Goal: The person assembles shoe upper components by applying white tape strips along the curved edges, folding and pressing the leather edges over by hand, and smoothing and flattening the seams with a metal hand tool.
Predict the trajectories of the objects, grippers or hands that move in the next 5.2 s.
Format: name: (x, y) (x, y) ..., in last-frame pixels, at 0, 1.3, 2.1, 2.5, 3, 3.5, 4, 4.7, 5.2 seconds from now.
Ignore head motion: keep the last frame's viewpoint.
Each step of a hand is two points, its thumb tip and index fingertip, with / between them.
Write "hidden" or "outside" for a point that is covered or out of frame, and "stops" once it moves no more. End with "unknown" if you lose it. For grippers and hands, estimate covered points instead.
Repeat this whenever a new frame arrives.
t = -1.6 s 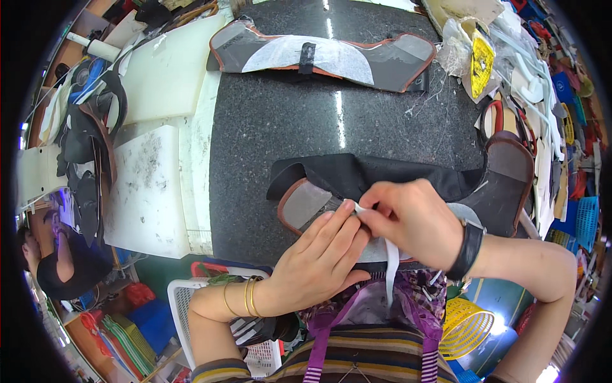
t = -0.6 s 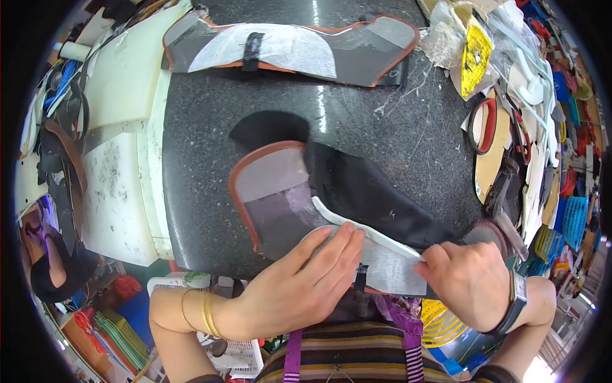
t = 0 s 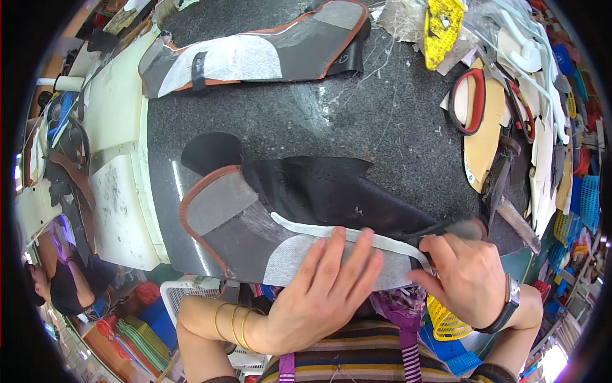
grey leather shoe upper with black lining: (325, 225) (317, 240) (327, 256) (330, 244) (317, 244) (302, 264) (306, 264) (356, 271) (298, 203)
white tape strip: (352, 235) (339, 237) hidden hidden hidden hidden hidden hidden hidden
left hand: (353, 285)/(368, 255) (384, 273)/(403, 246) (341, 294)/(347, 265) (271, 288)/(292, 265) (271, 289)/(286, 264) (219, 292)/(228, 254) (258, 194)/(220, 226) (312, 307)/(329, 278) (343, 267)/(345, 235)
right hand: (418, 267)/(435, 262) (454, 295)/(445, 273) (358, 287)/(354, 261) (350, 296)/(348, 267) (322, 287)/(313, 267) (292, 291)/(299, 292) (288, 284)/(290, 277) (311, 331)/(296, 309) (397, 283)/(382, 262)

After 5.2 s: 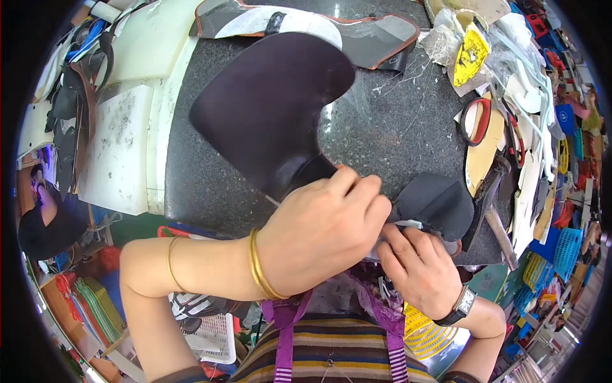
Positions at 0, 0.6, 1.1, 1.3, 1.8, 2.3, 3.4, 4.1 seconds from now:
grey leather shoe upper with black lining: (320, 172) (314, 199) (319, 216) (315, 214) (316, 219) (322, 224) (349, 220) (317, 205)
left hand: (353, 239)/(364, 206) (350, 273)/(356, 248) (379, 258)/(393, 236) (378, 259)/(392, 247) (381, 257)/(393, 235) (386, 258)/(406, 234) (322, 260)/(343, 237) (301, 261)/(317, 227)
right hand: (394, 268)/(384, 244) (427, 264)/(414, 247) (433, 255)/(429, 230) (438, 230)/(427, 205) (426, 205)/(434, 201) (431, 213)/(433, 203) (386, 260)/(375, 247) (416, 257)/(421, 234)

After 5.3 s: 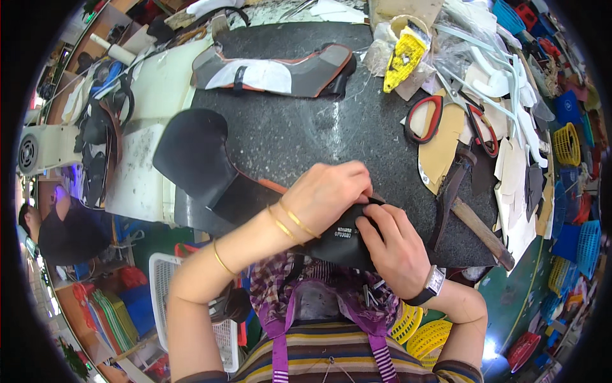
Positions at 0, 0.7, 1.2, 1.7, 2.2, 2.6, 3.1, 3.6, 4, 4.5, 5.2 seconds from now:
grey leather shoe upper with black lining: (268, 206) (260, 202) (101, 137) stops
grey leather shoe upper with black lining: (260, 75) (260, 75) (260, 75) (217, 212) (307, 245) (270, 226) (269, 221) (289, 247) (340, 232) (328, 236) (324, 231)
metal hammer with wooden handle: (459, 206) (459, 206) (459, 206) (463, 184) (415, 236) (407, 210) (380, 255) (360, 249) (387, 212) (359, 219) (292, 253)
left hand: (362, 200)/(363, 192) (246, 230)/(249, 221) (134, 74)/(139, 65) (263, 214)/(273, 209) (340, 236)/(339, 220) (329, 242)/(344, 228) (316, 257)/(331, 248) (281, 230)/(294, 226) (324, 221)/(338, 204) (290, 242)/(300, 232) (266, 238)/(276, 230)
right hand: (372, 245)/(364, 218) (365, 194)/(360, 174) (381, 192)/(384, 182) (470, 230)/(459, 193) (412, 253)/(409, 222) (394, 230)/(404, 212) (382, 257)/(390, 243) (352, 266)/(368, 250) (395, 229)/(394, 211) (358, 240)/(367, 219) (320, 262)/(318, 246)

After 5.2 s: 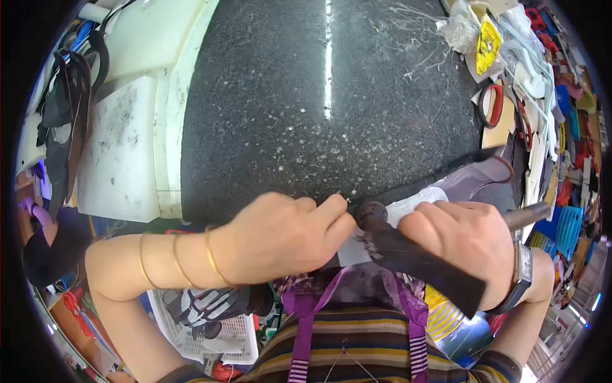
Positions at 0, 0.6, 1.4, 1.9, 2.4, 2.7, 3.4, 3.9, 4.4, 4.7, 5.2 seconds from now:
grey leather shoe upper with black lining: (397, 215) (413, 205) (398, 199) (417, 198) (414, 195) (410, 215) (414, 224) (417, 202) (415, 207) (413, 198) (415, 198)
metal hammer with wooden handle: (416, 257) (451, 215) (428, 219) (443, 226) (432, 226) (419, 154) (411, 146) (422, 243) (418, 259) (427, 234) (414, 237)
left hand: (319, 231)/(333, 218) (344, 223)/(362, 206) (308, 212)/(323, 200) (321, 212)/(340, 198) (322, 210)/(332, 194) (347, 215)/(348, 200) (328, 227)/(340, 212) (319, 222)/(327, 205) (313, 215)/(324, 208) (319, 214)/(328, 204) (314, 223)/(325, 201)
right hand: (417, 255)/(420, 238) (442, 227)/(444, 201) (414, 236)/(414, 218) (431, 242)/(431, 227) (416, 241)/(423, 219) (447, 171)/(442, 135) (439, 179)/(424, 148) (414, 266)/(406, 223) (410, 267)/(403, 244) (406, 257)/(399, 240) (386, 248)/(399, 229)

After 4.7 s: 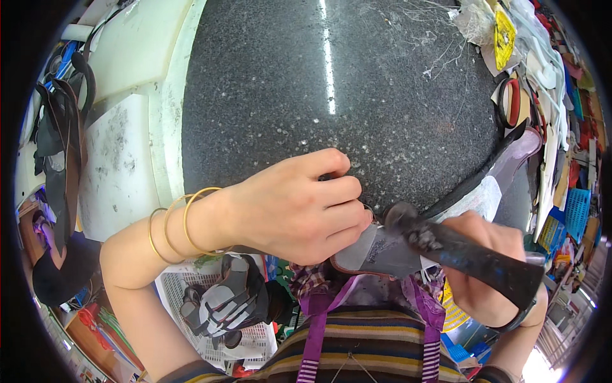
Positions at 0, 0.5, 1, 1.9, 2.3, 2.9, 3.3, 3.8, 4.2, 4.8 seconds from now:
grey leather shoe upper with black lining: (449, 213) (452, 213) (453, 208) (461, 204) (423, 247) (410, 230) (400, 189) (405, 126) (438, 160) (438, 160)
metal hammer with wooden handle: (464, 254) (454, 263) (451, 262) (438, 263) (443, 225) (479, 229) (537, 164) (531, 178) stops
left hand: (349, 226)/(360, 217) (343, 236)/(357, 215) (339, 235)/(352, 222) (328, 243)/(335, 230) (327, 277)/(340, 255) (281, 247)/(304, 229) (386, 219)/(416, 199) (396, 246)/(445, 237) (525, 81)/(534, 73) unknown
right hand: (438, 271)/(434, 256) (422, 266)/(436, 247) (417, 264)/(436, 245) (414, 262)/(423, 245) (424, 242)/(422, 217) (477, 237)/(475, 214) (507, 202)/(508, 188) (529, 87)/(532, 78) (540, 58)/(545, 52) (560, 75)/(566, 60)

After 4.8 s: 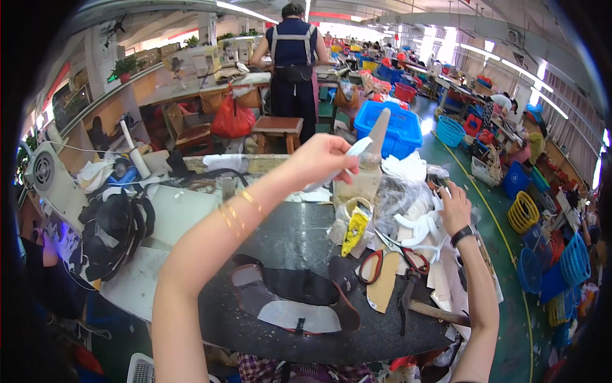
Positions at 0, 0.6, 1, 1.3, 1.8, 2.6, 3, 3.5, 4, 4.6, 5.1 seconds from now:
grey leather shoe upper with black lining: (298, 302) (298, 302) (298, 302) (298, 302) (298, 302) (298, 317) (299, 317) (301, 329) (300, 328) (303, 328) (295, 330)
white tape strip: hidden (352, 211) (372, 203) (429, 230) (364, 253) (298, 332) (278, 319) (296, 334) (299, 328) (311, 334) (300, 337)
white tape strips on clear backing: (356, 151) (351, 188) (327, 206) (327, 208) (273, 189) (273, 189) hidden hidden hidden hidden hidden
left hand: (360, 164)/(357, 170) (336, 203)/(334, 180) (303, 161)/(311, 159) (323, 153)/(325, 151) (350, 280)/(359, 260) (267, 342)/(274, 326) (279, 362)/(279, 335) (275, 365)/(281, 339) (287, 366)/(286, 332) (289, 358)/(298, 342) (310, 363)/(321, 350)
right hand: (439, 207)/(438, 190) (352, 186)/(342, 185) (387, 173)/(379, 175) (417, 183)/(420, 194) (363, 219)/(360, 212) (296, 337)/(299, 338) (281, 323)/(286, 334) (320, 343)/(321, 337) (321, 328)/(331, 330) (344, 346)/(355, 342) (352, 343)/(358, 341)

